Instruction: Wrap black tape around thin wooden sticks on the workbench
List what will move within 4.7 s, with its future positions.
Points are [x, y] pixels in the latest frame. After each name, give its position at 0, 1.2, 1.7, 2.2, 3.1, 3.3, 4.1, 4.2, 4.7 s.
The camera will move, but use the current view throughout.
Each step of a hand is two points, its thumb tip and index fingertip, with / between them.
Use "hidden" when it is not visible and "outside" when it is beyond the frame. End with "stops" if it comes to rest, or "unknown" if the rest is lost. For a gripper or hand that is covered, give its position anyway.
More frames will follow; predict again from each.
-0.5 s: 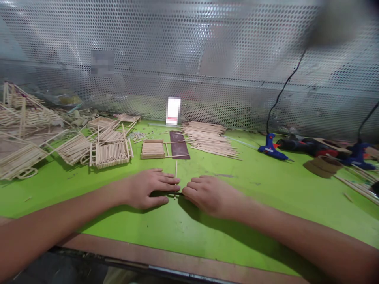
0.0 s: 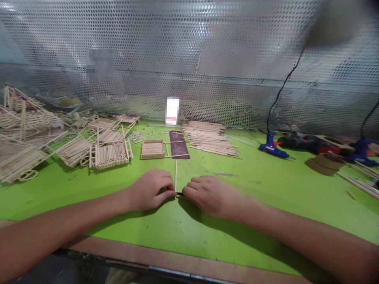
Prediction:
left hand: [177, 192]/[170, 194] [168, 193]/[167, 194] [163, 185]/[170, 182] [167, 202]/[178, 189] [167, 199]/[177, 188] [169, 195]/[169, 188] [164, 190]/[158, 193] stops
right hand: [191, 195]/[188, 197] [185, 195]/[183, 196] [184, 195]/[182, 195] [182, 195]/[180, 193] [183, 194]/[184, 194] [185, 194]/[183, 195] [177, 196]/[181, 192] [182, 193]/[185, 192] [188, 191]/[190, 195]

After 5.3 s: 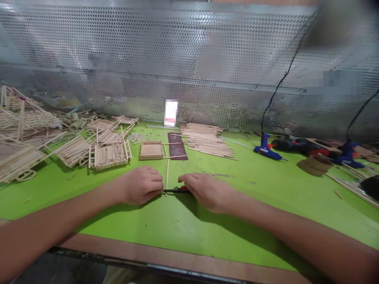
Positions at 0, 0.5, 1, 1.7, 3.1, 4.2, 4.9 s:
utility knife: [177, 190] [178, 191] [177, 191] [175, 191] [177, 191] [187, 172] [181, 189]
left hand: [161, 189]/[156, 193] [164, 196]/[169, 185] [164, 197]/[173, 191] [161, 193]/[170, 192] [165, 189]/[159, 193] [172, 170]/[182, 164] [166, 195]/[178, 183]
right hand: [186, 186]/[182, 187] [181, 190]/[182, 191] [182, 191]/[180, 191] [180, 192]/[181, 193] [181, 191]/[183, 194] [192, 171]/[192, 177] [186, 189]/[188, 190]

